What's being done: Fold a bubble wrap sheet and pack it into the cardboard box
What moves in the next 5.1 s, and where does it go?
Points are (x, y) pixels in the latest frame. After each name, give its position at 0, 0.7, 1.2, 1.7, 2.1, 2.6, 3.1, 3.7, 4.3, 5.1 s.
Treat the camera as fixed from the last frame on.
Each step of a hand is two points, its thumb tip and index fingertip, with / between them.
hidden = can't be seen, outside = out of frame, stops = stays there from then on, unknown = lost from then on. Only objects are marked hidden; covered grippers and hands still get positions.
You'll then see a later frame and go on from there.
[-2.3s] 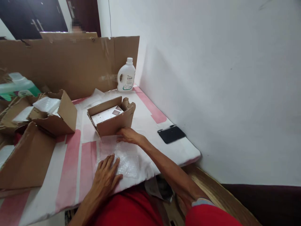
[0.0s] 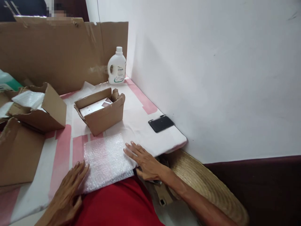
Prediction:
bubble wrap sheet: (106, 161) (107, 155) (106, 151) (108, 148) (110, 149) (112, 149) (113, 157) (115, 164) (114, 165) (117, 161)
left hand: (80, 188)/(87, 168) (87, 175)/(91, 169) (92, 158)/(90, 161) (102, 167)/(103, 154) (103, 163)/(103, 150) (104, 168)/(109, 164) (105, 170)/(106, 164) (101, 177)/(114, 171) (97, 179)/(112, 170) (106, 175)/(114, 171)
right hand: (137, 167)/(124, 150) (124, 162)/(121, 157) (120, 145)/(124, 150) (111, 155)/(115, 140) (112, 159)/(115, 141) (111, 164)/(108, 157) (121, 164)/(118, 165) (126, 172)/(119, 166) (117, 140)/(118, 141) (123, 138)/(121, 139)

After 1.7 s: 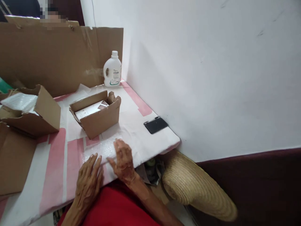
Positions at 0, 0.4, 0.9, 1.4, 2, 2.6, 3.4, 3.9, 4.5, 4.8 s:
bubble wrap sheet: (104, 151) (106, 152) (109, 152) (109, 160) (112, 168) (110, 168) (113, 164) (115, 162) (117, 153) (118, 153)
left hand: (99, 171)/(100, 157) (99, 167)/(99, 154) (100, 172)/(105, 168) (102, 174)/(103, 167) (98, 182)/(111, 174) (93, 184)/(109, 174) (102, 180)/(111, 174) (106, 178)/(111, 173) (110, 160)/(106, 149) (112, 168)/(115, 161)
right hand: (107, 158)/(111, 143) (109, 162)/(111, 144) (108, 168)/(104, 160) (118, 167)/(115, 168) (123, 175)/(116, 169) (114, 143)/(114, 144) (119, 141)/(117, 142) (128, 171)/(118, 164) (125, 162)/(124, 167) (127, 161)/(124, 158)

